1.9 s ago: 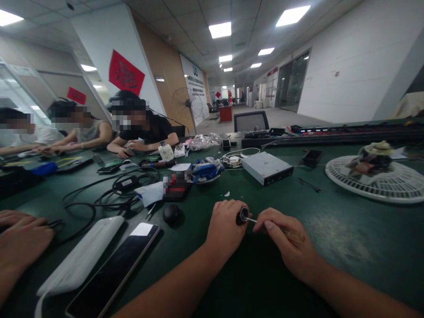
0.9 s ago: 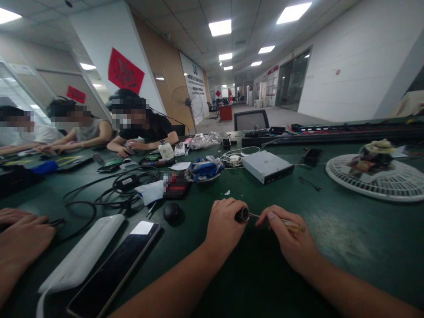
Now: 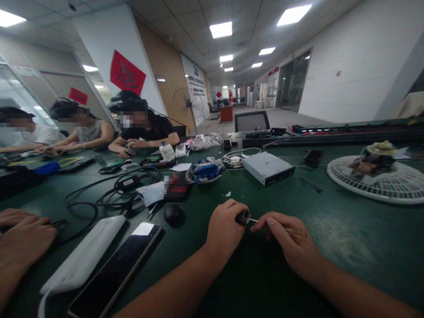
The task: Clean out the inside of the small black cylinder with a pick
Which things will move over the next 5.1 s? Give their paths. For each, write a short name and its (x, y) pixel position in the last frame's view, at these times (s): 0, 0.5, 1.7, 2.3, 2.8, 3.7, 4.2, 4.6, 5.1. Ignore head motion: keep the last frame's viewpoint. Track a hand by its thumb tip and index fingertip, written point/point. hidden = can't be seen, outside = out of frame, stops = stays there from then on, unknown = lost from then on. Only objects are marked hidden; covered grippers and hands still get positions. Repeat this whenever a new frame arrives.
small black cylinder: (242, 217) (243, 216) (240, 211) (246, 219) (251, 231) (243, 219) stops
metal pick with amber handle: (277, 227) (276, 222) (274, 217) (281, 215) (279, 213) (275, 227) stops
left hand: (244, 217)/(250, 214) (245, 218)/(250, 215) (246, 212)/(243, 213) (249, 222)/(247, 221) (253, 231)/(252, 230) (245, 219)/(243, 216) (246, 219)/(245, 220) (247, 220)/(245, 220) (245, 219)/(243, 223)
right hand: (266, 218)/(254, 230) (266, 214)/(257, 227) (266, 229)/(269, 228) (261, 224)/(276, 225) (258, 227)/(271, 224) (271, 215)/(260, 232) stops

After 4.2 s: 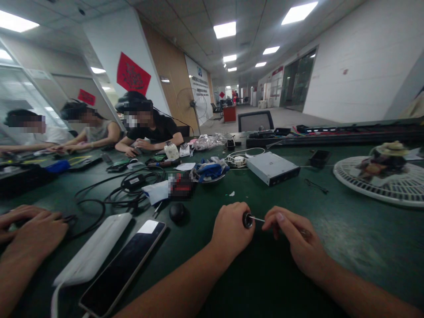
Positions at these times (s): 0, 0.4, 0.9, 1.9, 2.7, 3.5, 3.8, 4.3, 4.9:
small black cylinder: (248, 220) (247, 220) (247, 221) (248, 221) (246, 217) (244, 212) (243, 209) (250, 214) (254, 224)
metal pick with amber handle: (280, 227) (280, 227) (279, 227) (281, 228) (287, 217) (273, 221) (270, 219) (283, 211) (287, 215)
left hand: (251, 219)/(250, 220) (251, 219)/(250, 219) (250, 219)/(248, 222) (251, 220)/(248, 223) (249, 216)/(246, 219) (241, 218)/(245, 207) (240, 212)/(244, 207) (246, 220)/(251, 212) (255, 226)/(257, 221)
right hand: (276, 214)/(265, 231) (275, 213)/(266, 234) (275, 213)/(266, 232) (272, 211)/(267, 235) (280, 209)/(271, 220) (260, 237)/(263, 227) (265, 237)/(261, 229) (267, 224)/(273, 212) (265, 223)/(279, 218)

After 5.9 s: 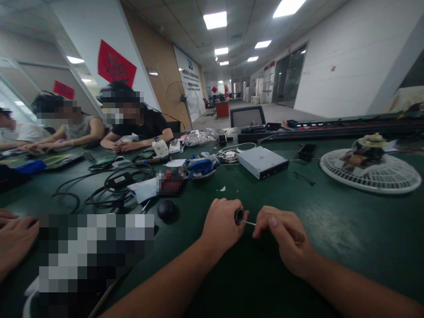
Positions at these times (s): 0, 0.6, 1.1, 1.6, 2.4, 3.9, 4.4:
right hand: (267, 216)/(256, 240) (264, 214)/(254, 234) (261, 211)/(253, 231) (260, 213)/(253, 232) (260, 213)/(256, 235) (257, 219)/(257, 243) (257, 220)/(255, 245)

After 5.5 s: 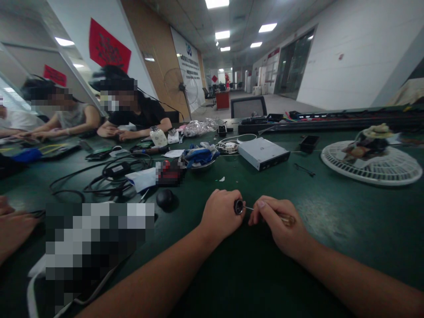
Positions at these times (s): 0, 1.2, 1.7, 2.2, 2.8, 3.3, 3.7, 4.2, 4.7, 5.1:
metal pick with amber handle: (269, 215) (268, 216) (268, 218) (268, 218) (271, 224) (271, 221) (271, 217) (269, 214) (267, 213) (268, 218)
right hand: (257, 203)/(255, 225) (256, 206)/(255, 227) (254, 207)/(257, 231) (254, 208)/(256, 231) (256, 214)/(260, 239) (260, 211)/(263, 236) (261, 208)/(264, 233) (259, 203)/(259, 226) (254, 203)/(253, 225) (255, 207)/(251, 230)

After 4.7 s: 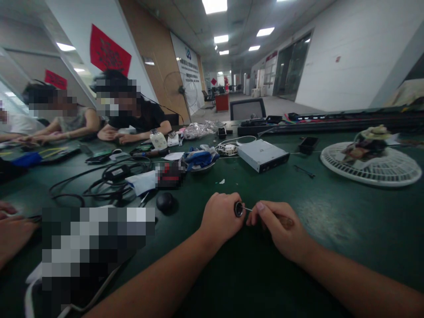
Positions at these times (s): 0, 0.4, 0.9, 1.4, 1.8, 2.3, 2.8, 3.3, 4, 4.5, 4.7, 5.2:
metal pick with amber handle: (268, 216) (269, 221) (269, 223) (269, 221) (271, 219) (272, 217) (273, 219) (272, 219) (272, 222) (270, 220) (272, 222) (272, 223)
right hand: (256, 205)/(255, 228) (256, 209)/(253, 233) (257, 211)/(260, 238) (254, 211)/(258, 235) (258, 207)/(260, 231) (263, 206)/(264, 232) (263, 208)/(264, 234) (261, 210)/(262, 234) (259, 208)/(265, 237) (257, 209)/(262, 235) (259, 210)/(264, 239) (259, 211)/(266, 240)

